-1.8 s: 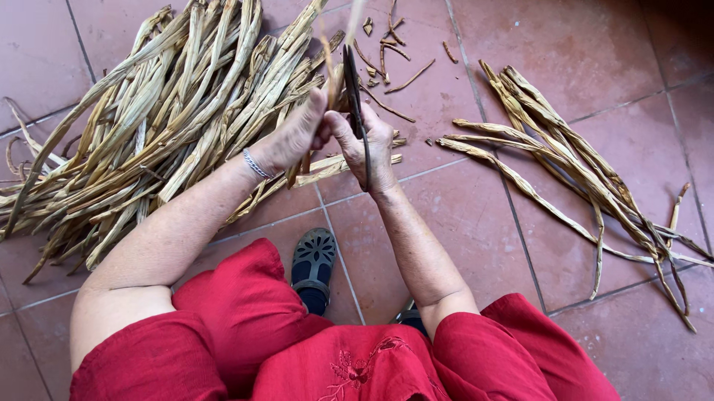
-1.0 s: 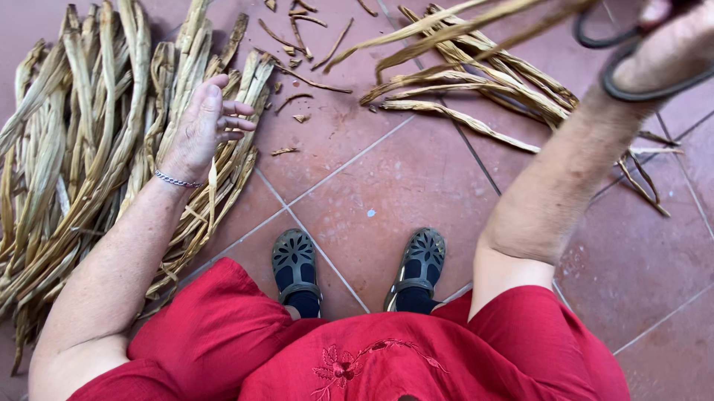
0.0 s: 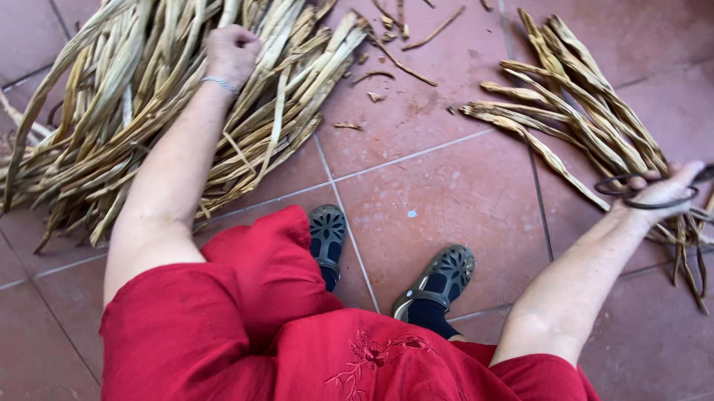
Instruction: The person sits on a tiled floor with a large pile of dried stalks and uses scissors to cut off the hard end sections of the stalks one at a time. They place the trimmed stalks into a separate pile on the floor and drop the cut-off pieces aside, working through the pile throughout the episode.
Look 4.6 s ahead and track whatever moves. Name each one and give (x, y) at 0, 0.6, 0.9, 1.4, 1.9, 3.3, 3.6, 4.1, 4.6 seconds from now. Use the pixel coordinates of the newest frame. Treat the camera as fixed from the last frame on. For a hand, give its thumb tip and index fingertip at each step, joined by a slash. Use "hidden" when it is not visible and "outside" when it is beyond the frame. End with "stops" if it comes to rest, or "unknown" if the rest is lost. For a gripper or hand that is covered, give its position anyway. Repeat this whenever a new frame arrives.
black metal scissors: (673, 185) (409, 107) (395, 95) (364, 107) (363, 108) (387, 104) (391, 97) (369, 105) (364, 109)
bunch of long dried stalks: hidden (300, 88) (312, 122) (302, 138) (313, 140) (302, 133) (313, 142) (307, 135) (306, 135)
left hand: (267, 31)/(268, 30) (325, 70)/(325, 60) (340, 101)/(345, 93) (345, 78)/(347, 79) (344, 81)/(346, 83) (341, 89)/(337, 91) (354, 117)/(351, 114) (345, 75)/(349, 76) (343, 76)/(342, 81)
right hand: (711, 152)/(681, 165) (415, 101)/(397, 99) (392, 89)/(382, 84) (352, 110)/(359, 92) (350, 111)/(348, 105) (380, 98)/(375, 97) (381, 87)/(377, 86) (361, 101)/(353, 91) (353, 109)/(352, 107)

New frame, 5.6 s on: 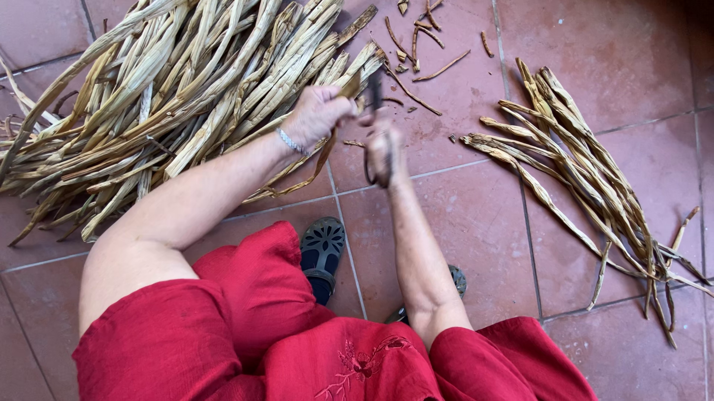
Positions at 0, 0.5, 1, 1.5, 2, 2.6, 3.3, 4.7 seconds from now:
black metal scissors: (376, 117) (406, 149) (396, 161) (382, 132) (375, 132) (378, 132) (396, 154) (381, 132)
bunch of long dried stalks: (312, 145) (297, 124) (317, 104) (314, 141) (308, 142) (310, 148) (311, 123) (309, 148)
left hand: (354, 112)/(354, 117) (340, 74)/(327, 59) (366, 64)/(353, 45) (362, 99)/(362, 93) (356, 100)/(359, 102) (364, 106)/(370, 105) (369, 68)/(358, 63) (364, 97)/(362, 99)
right hand: (384, 114)/(372, 122) (394, 133)/(392, 150) (376, 159)/(396, 148) (374, 133)/(375, 121) (366, 134)/(369, 123) (373, 132)/(372, 127) (400, 143)/(384, 150) (372, 132)/(376, 134)

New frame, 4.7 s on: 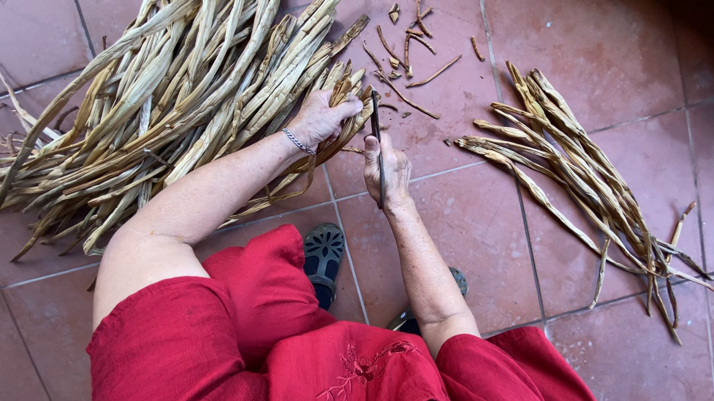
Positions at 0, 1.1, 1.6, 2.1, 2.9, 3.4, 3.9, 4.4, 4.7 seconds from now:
black metal scissors: (377, 138) (381, 126) (390, 122) (430, 115) (588, 114) outside (651, 287) (559, 333) (557, 329)
bunch of long dried stalks: (307, 156) (305, 168) (306, 160) (324, 151) (448, 106) (553, 69) (498, 170) (457, 196) (435, 205)
left hand: (359, 104)/(358, 107) (362, 145)/(372, 104) (354, 124)/(373, 104) (343, 101)/(351, 90) (298, 73)/(287, 51) (500, 125)/(512, 105) (401, 90)/(409, 93) (436, 106)/(437, 114) (475, 130)/(470, 120)
right hand: (368, 138)/(373, 140) (368, 126)/(363, 128) (370, 123)/(370, 123) (413, 101)/(408, 103) unknown

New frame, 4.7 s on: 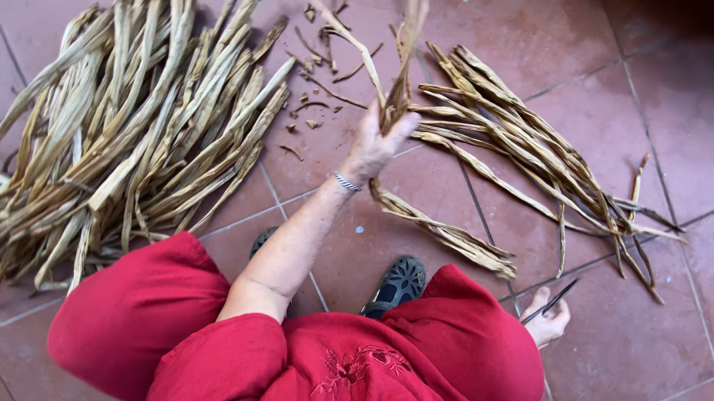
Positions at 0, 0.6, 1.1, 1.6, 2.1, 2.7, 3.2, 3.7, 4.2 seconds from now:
black metal scissors: (547, 306) (406, 177) (398, 172) (403, 151) (410, 153) (416, 147) (440, 140) (430, 127) (402, 153)
bunch of long dried stalks: (385, 195) (360, 207) (346, 208) (342, 209) (341, 209) (339, 212) (335, 210) (329, 215) (332, 216)
left hand: (409, 114)/(405, 106) (361, 138)/(359, 145) (345, 145)/(347, 149) (330, 146)/(363, 150) (336, 152)/(366, 151) (345, 167)/(361, 177) (341, 171)/(353, 163) (339, 172)/(351, 175) (327, 162)/(348, 152)
right hand: (545, 285)/(554, 292) (406, 180)/(391, 171) (393, 173)/(388, 172) (414, 147)/(387, 144) (419, 152)/(391, 145) (426, 147)/(398, 145) (449, 132)/(420, 134) (427, 120)/(417, 129) (411, 139)/(388, 155)

